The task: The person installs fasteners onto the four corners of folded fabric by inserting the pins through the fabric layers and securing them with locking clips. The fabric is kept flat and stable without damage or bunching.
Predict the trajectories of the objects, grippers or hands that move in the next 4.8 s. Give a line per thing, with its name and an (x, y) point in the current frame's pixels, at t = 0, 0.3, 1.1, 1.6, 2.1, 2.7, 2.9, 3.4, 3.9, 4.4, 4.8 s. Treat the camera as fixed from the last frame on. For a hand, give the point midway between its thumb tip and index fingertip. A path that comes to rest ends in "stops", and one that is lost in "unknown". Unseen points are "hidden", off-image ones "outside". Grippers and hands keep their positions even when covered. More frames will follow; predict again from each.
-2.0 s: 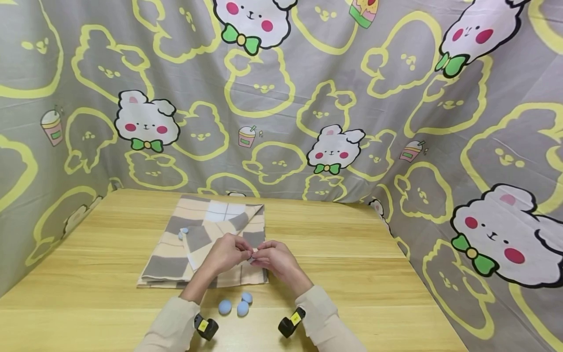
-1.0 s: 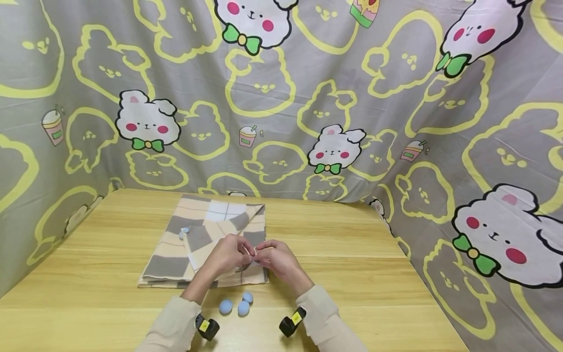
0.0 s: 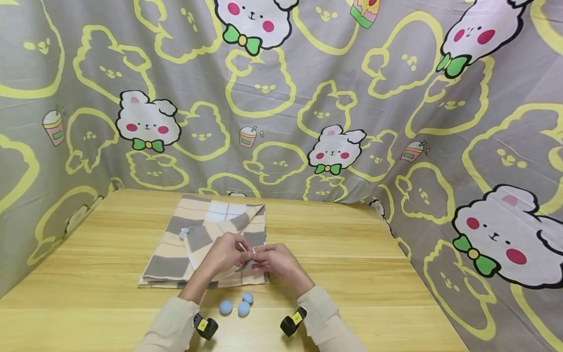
round blue locking clip: (226, 307) (226, 307) (226, 307) (222, 306) (232, 275) (243, 242) (243, 242) (246, 243) (249, 244) stops
left hand: (250, 257) (250, 256) (231, 288) (228, 307) (243, 284) (247, 244) (244, 243) (246, 242) (249, 244) stops

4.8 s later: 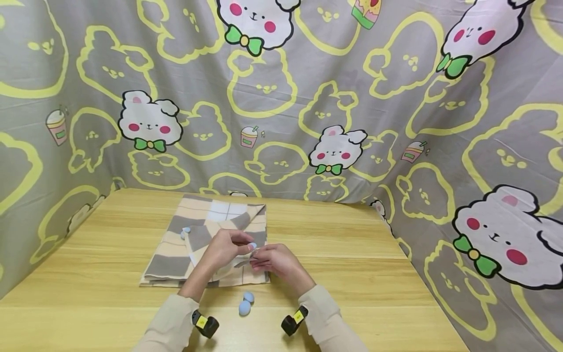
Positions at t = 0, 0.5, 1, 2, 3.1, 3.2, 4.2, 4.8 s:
round blue locking clip: (252, 246) (254, 248) (253, 250) (254, 250) (250, 243) (247, 239) (193, 228) (197, 231)
left hand: (252, 246) (252, 244) (250, 246) (251, 248) (245, 251) (242, 247) (186, 238) (187, 238)

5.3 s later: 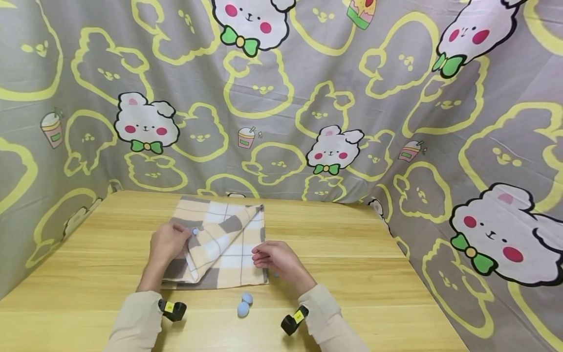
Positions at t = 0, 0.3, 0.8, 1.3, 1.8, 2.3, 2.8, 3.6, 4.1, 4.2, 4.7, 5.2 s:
left hand: (185, 233) (205, 231) (251, 270) (251, 284) (246, 271) (250, 261) (247, 253) stops
right hand: (254, 252) (257, 249) (258, 249) (257, 256) (254, 267) (258, 260) (272, 255) (284, 276) (287, 273) (286, 269) (265, 263) (257, 266)

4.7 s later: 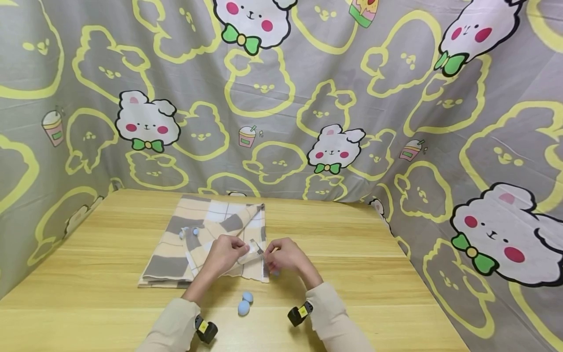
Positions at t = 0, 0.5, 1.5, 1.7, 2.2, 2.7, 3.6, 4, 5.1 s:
right hand: (266, 261) (258, 264) (257, 255) stops

